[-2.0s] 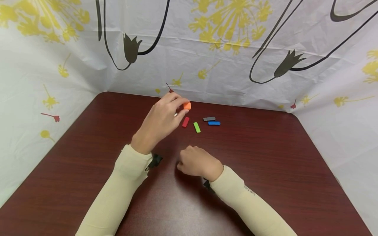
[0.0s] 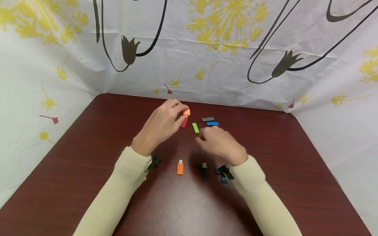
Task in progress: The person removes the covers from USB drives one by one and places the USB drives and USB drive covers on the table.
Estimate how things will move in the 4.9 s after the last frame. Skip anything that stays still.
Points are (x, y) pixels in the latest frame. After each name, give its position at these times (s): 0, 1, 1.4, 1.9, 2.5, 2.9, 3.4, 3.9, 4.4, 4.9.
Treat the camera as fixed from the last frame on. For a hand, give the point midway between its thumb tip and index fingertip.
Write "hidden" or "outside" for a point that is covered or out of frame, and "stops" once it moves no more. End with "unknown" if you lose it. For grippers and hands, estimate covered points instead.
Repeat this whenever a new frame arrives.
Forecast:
orange USB cover: (187, 112) (179, 147) (176, 161) stops
left hand: (191, 113) (180, 150) (176, 161) (177, 163) (177, 165) (178, 166) (182, 152) (185, 138) stops
right hand: (203, 144) (224, 130) (223, 131) (223, 132) (223, 133) (223, 133) (223, 126) (220, 123) (217, 126) (218, 129)

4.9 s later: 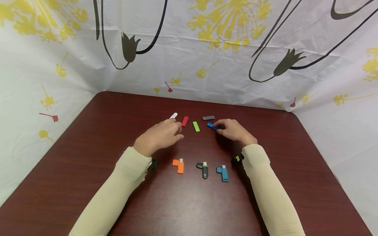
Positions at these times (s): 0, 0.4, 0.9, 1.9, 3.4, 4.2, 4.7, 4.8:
blue USB drive: (214, 127) (211, 131) (214, 133) (211, 125) (201, 122) stops
blue USB cover: (209, 125) (208, 128) (210, 132) (206, 123) (192, 122) stops
left hand: (185, 137) (185, 137) (184, 137) (187, 126) (198, 123) stops
right hand: (218, 128) (216, 132) (219, 133) (216, 127) (203, 124) stops

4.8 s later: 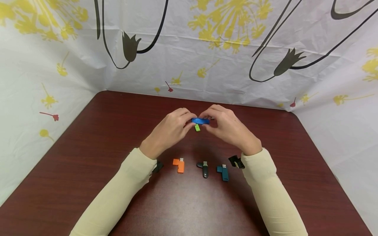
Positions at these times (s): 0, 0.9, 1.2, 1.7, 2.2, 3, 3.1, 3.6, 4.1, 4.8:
blue USB drive: (203, 121) (203, 121) (215, 116) (215, 114) (204, 123) hidden hidden hidden hidden (161, 164)
blue USB cover: (194, 121) (194, 121) (181, 110) (181, 110) (179, 108) (179, 108) (179, 108) (179, 108) (176, 107) (172, 108)
left hand: (199, 122) (199, 122) (188, 114) (186, 113) (185, 111) (184, 111) (184, 110) (184, 111) (183, 110) (177, 110)
right hand: (205, 124) (205, 124) (217, 120) (218, 117) (207, 125) (177, 149) (173, 152) (163, 166) (162, 166) (178, 141)

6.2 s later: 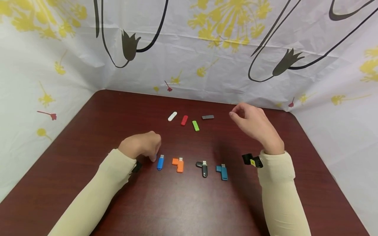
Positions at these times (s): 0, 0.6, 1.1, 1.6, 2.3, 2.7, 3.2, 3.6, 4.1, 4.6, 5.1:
gray USB drive: (210, 117) (210, 117) (210, 117) (210, 117) (210, 117) (210, 117) (210, 117) (208, 117) (208, 121) (210, 127) (213, 124)
gray USB cover: (204, 117) (204, 117) (204, 117) (204, 117) (204, 117) (204, 117) (204, 117) (204, 117) (204, 119) (206, 125) (208, 123)
left hand: (157, 159) (159, 160) (160, 161) (159, 162) (174, 134) (190, 113) (195, 103) (193, 104) (191, 105) unknown
right hand: (235, 115) (232, 117) (231, 118) (231, 118) (231, 112) (224, 104) (215, 111) (213, 118) (214, 125) (215, 127) (219, 126)

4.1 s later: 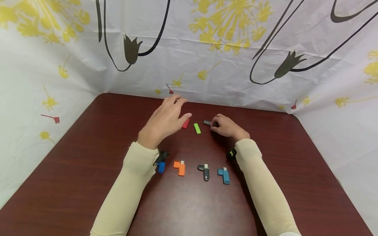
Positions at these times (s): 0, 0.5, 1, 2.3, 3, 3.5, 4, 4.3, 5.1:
gray USB drive: (210, 123) (212, 129) (214, 127) (212, 118) (212, 115) (213, 115) (212, 116) (212, 116) (235, 116)
gray USB cover: (206, 122) (208, 128) (209, 126) (202, 116) (202, 115) (202, 115) (202, 115) (203, 115) (189, 106)
right hand: (215, 127) (217, 129) (220, 129) (216, 119) (213, 116) (214, 117) (214, 117) (214, 117) (237, 118)

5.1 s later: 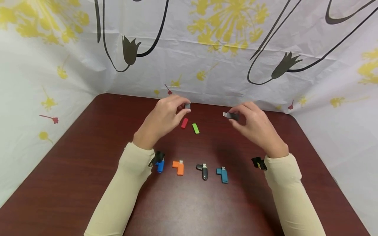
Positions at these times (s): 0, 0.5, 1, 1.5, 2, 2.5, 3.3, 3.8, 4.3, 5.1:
gray USB drive: (232, 116) (226, 121) hidden hidden hidden (223, 157) (223, 153) stops
gray USB cover: (187, 106) (187, 105) (187, 105) (189, 106) (188, 107) (190, 108) (203, 121) (217, 134) hidden hidden
left hand: (194, 109) (194, 109) (194, 109) (195, 109) (194, 110) (196, 111) (209, 124) (222, 138) (223, 147) (224, 150)
right hand: (234, 118) (231, 125) (226, 142) (225, 152) (226, 153) (226, 155) (227, 128) (231, 120) (232, 111) (233, 112)

